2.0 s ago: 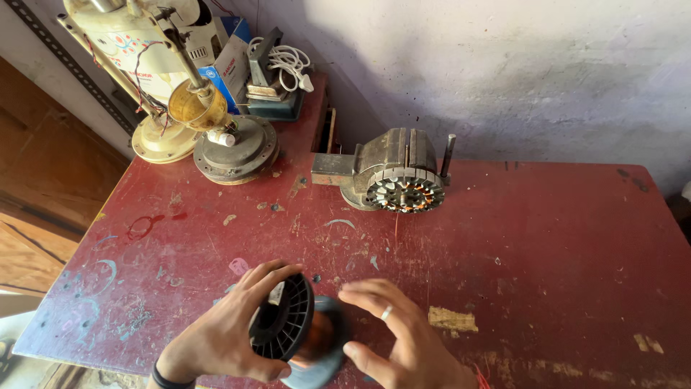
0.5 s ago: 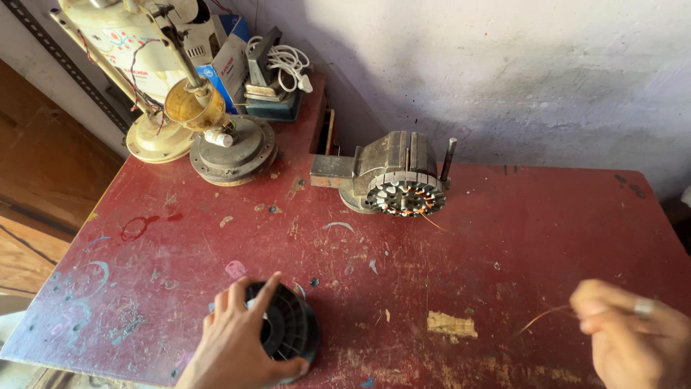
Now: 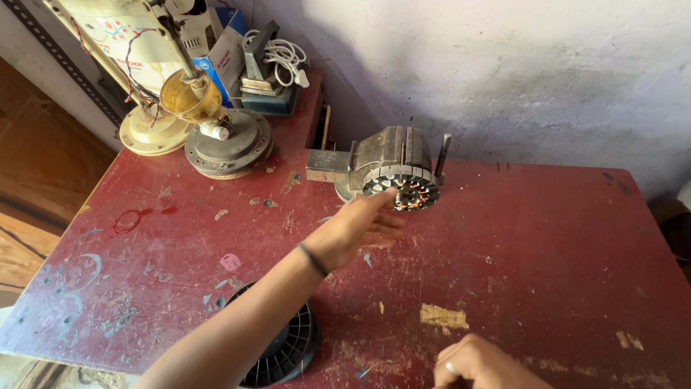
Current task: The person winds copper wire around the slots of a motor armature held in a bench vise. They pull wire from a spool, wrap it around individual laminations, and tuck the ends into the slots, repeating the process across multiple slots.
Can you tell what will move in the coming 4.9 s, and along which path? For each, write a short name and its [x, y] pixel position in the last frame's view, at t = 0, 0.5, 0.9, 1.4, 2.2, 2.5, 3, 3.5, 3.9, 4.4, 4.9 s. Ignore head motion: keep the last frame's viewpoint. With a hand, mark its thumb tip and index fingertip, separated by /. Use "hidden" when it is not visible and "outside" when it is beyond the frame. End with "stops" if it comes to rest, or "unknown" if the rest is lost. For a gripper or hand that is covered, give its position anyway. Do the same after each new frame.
thin copper wire strand: [471, 255] [416, 206] [417, 207] [411, 188] [420, 180] [417, 180] [407, 184] hidden hidden hidden hidden
left hand: [390, 189]/[397, 206] [401, 203]/[414, 208] [413, 213]/[420, 217] [408, 194]/[406, 187] [409, 200]/[408, 182] [412, 204]/[407, 187] [398, 193]/[398, 215] [396, 193]/[396, 215] [399, 192]/[397, 214] [408, 199]/[407, 219] [406, 209]/[406, 228]
right hand: outside [473, 290]/[472, 279] [419, 197]/[411, 177] [420, 197]/[418, 186] [428, 174]/[430, 167] [425, 167]/[425, 166] [414, 161]/[411, 165] [411, 159]/[406, 162] [415, 161]/[409, 165] stops

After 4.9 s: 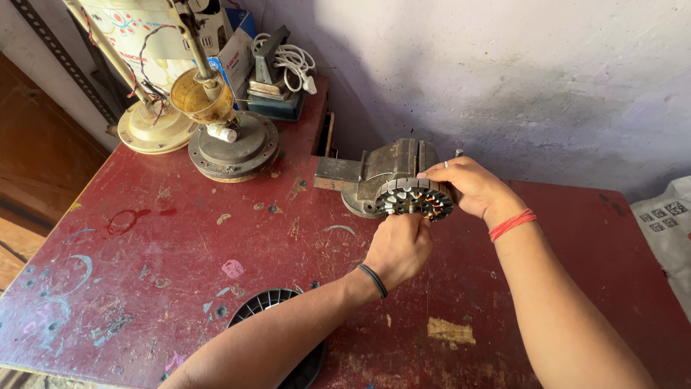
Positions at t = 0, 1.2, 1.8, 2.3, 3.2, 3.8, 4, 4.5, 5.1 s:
thin copper wire strand: hidden [423, 215] [412, 288] [392, 325] [386, 302] [383, 286] stops
left hand: [423, 222]/[420, 240] [449, 287]/[435, 290] [425, 195]/[415, 165] [425, 198]/[425, 170] [422, 200]/[422, 165] [421, 202]/[420, 166] [420, 200]/[420, 168] [421, 202]/[416, 171] [414, 202]/[415, 164]
right hand: [429, 172]/[421, 177] [430, 222]/[426, 216] [415, 306]/[409, 301] [403, 326]/[397, 323] [451, 248]/[454, 221] [429, 200]/[444, 168] [427, 199]/[444, 174] [427, 202]/[445, 178] [425, 201]/[449, 174]

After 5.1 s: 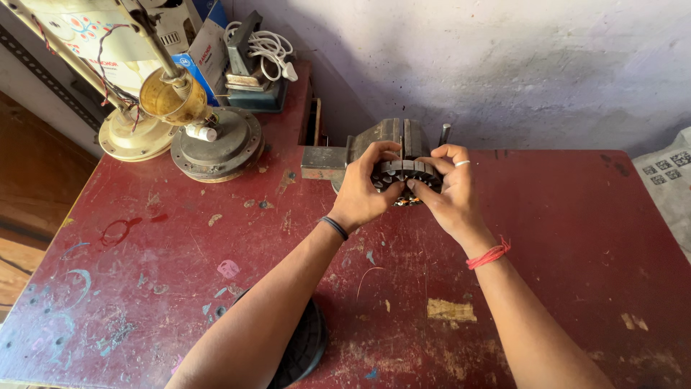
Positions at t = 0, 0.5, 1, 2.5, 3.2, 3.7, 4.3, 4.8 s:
thin copper wire strand: [369, 272] [370, 172] [408, 211] [421, 186] [424, 158] [410, 180] [403, 179] [406, 185]
left hand: [398, 186]/[396, 146] [379, 179]/[366, 208] [408, 211]/[406, 226] [410, 182]/[403, 160] [406, 187]/[422, 165] [406, 186]/[417, 155] [402, 185]/[410, 144] [402, 186]/[417, 150]
right hand: [411, 184]/[434, 153] [411, 185]/[433, 156] [413, 185]/[431, 158] [429, 187]/[425, 181] [427, 149]/[428, 141] [419, 184]/[426, 176] [405, 178]/[410, 177] [409, 181]/[407, 183]

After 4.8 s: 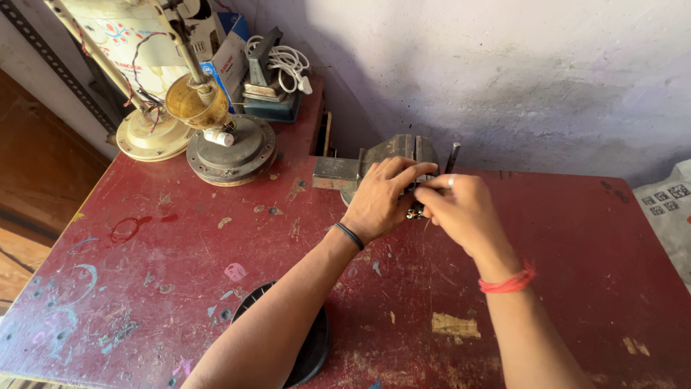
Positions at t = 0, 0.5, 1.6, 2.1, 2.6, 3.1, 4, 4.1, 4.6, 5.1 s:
thin copper wire strand: [419, 194] [448, 188] [436, 180] [415, 188] [412, 192] [413, 200] [414, 212] [414, 215] [413, 200] [412, 215]
left hand: [415, 195]/[432, 161] [419, 197]/[439, 175] [419, 198]/[432, 172] [405, 190]/[411, 172] [401, 193]/[412, 172] [401, 194]/[410, 172] [398, 192]/[411, 169] [399, 193]/[411, 171] [398, 195]/[413, 174] [401, 191]/[410, 176]
right hand: [422, 191]/[420, 192] [449, 155]/[446, 158] [440, 175]/[441, 174] [421, 187]/[423, 183] [418, 192]/[420, 192] [417, 201]/[419, 204] [416, 210]/[421, 215] [415, 213]/[420, 218] [417, 200]/[420, 202] [418, 217]/[420, 225]

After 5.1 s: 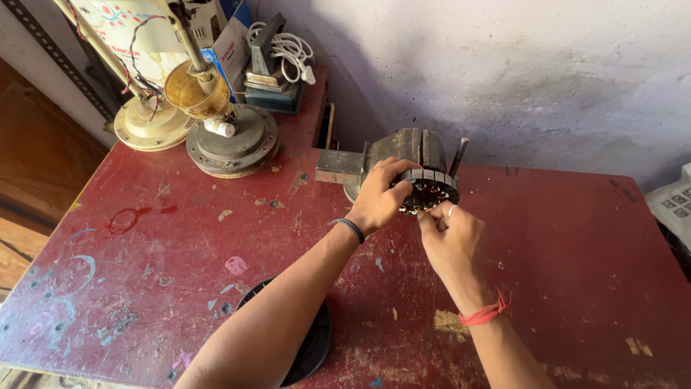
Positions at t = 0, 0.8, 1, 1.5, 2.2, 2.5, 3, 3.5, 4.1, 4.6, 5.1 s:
thin copper wire strand: [419, 212] [418, 216] [417, 217] [417, 220] [404, 270] [398, 298] [402, 264] [398, 217] [392, 164] [438, 219] [432, 195]
left hand: [408, 187]/[417, 172] [428, 192]/[419, 178] [417, 187]/[419, 175] [413, 192]/[423, 168] [422, 194]/[426, 163] [420, 192]/[424, 161] [422, 195]/[425, 165] [406, 188]/[405, 165] [414, 190]/[400, 206] [433, 217]/[427, 220] [435, 211]/[438, 213]
right hand: [425, 214]/[427, 222] [385, 384]/[391, 383] [437, 273]/[427, 265] [419, 223]/[415, 223] [451, 235]/[462, 213] [432, 190]/[438, 166] [431, 189]/[437, 174] [457, 231]/[456, 232] [443, 227]/[445, 246] stops

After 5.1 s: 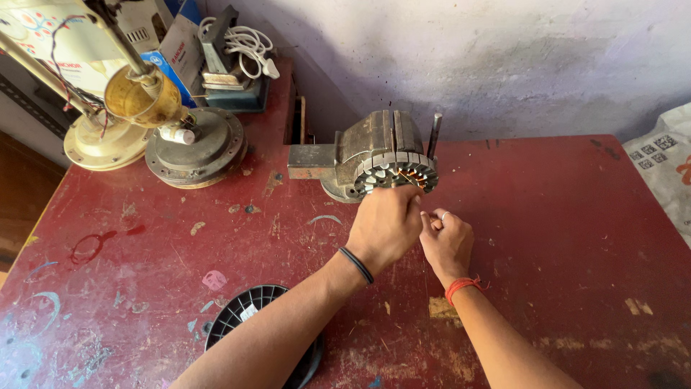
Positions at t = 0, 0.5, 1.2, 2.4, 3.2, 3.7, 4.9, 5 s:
thin copper wire strand: [410, 182] [416, 196] [408, 198] [408, 179] [407, 179] [415, 193] [411, 203] [410, 201]
left hand: [414, 198]/[418, 200] [446, 254]/[452, 257] [449, 272]/[466, 271] [406, 181]/[420, 179] [406, 180]/[408, 202] [413, 205]/[408, 223] [427, 249]/[426, 261] [431, 256]/[430, 269]
right hand: [422, 216]/[429, 229] [426, 214]/[429, 225] [419, 220]/[425, 221] [411, 184]/[412, 175] [416, 173]/[421, 148] [410, 176]/[410, 152] [438, 183]/[444, 168] [432, 194]/[435, 183]

